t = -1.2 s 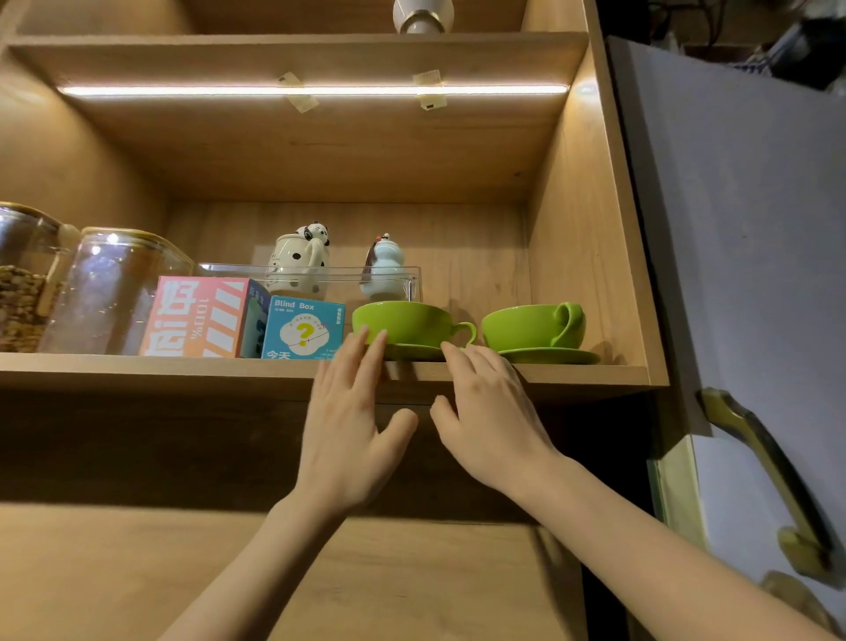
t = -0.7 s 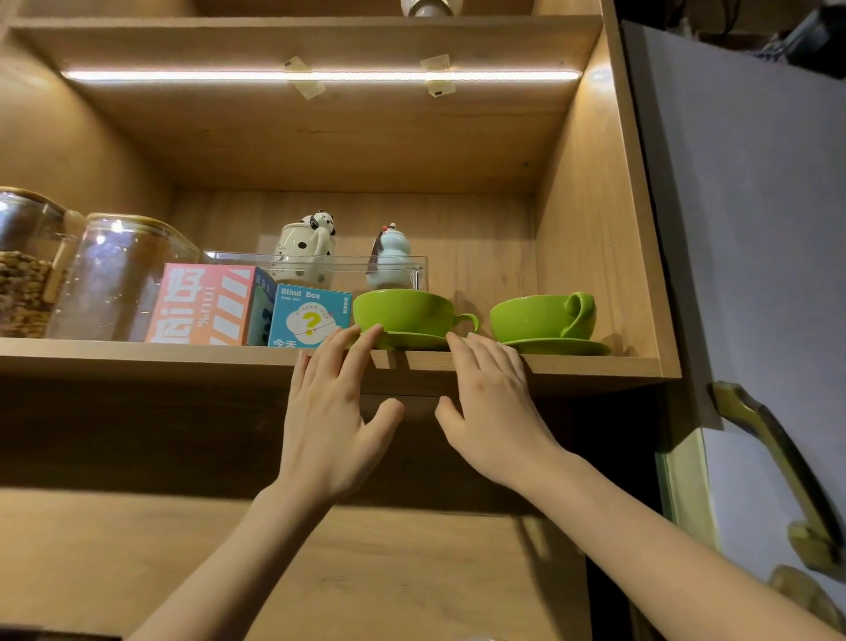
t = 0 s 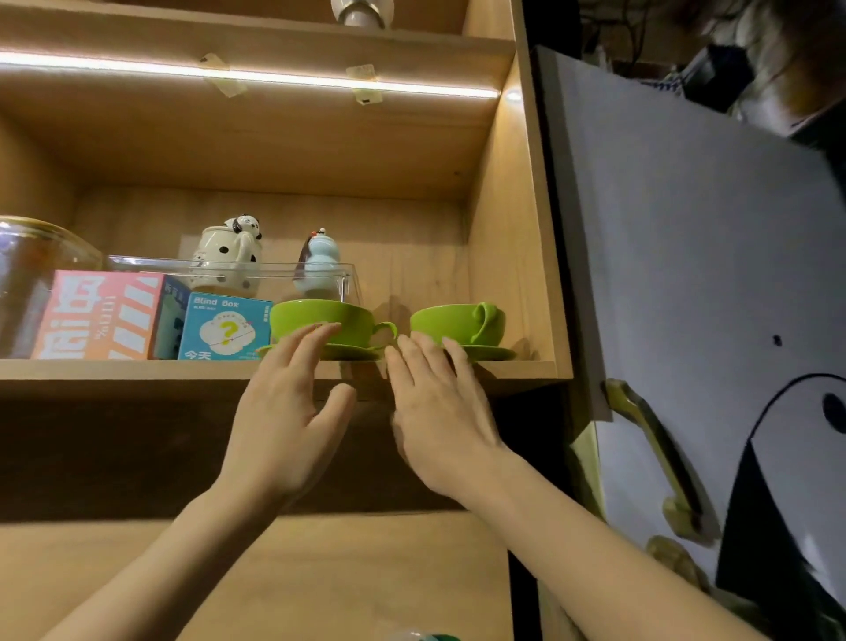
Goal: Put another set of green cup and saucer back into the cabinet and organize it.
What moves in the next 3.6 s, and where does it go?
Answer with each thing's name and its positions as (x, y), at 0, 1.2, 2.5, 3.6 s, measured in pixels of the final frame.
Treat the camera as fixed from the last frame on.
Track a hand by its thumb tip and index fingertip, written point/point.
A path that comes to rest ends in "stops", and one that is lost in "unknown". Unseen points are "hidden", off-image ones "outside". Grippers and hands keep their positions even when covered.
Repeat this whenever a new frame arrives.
left hand: (356, 378)/(348, 312) (459, 383)/(457, 323) (425, 398)/(434, 322) (325, 432)/(328, 344)
right hand: (396, 400)/(390, 326) (487, 404)/(481, 328) (498, 384)/(508, 324) (489, 403)/(502, 323)

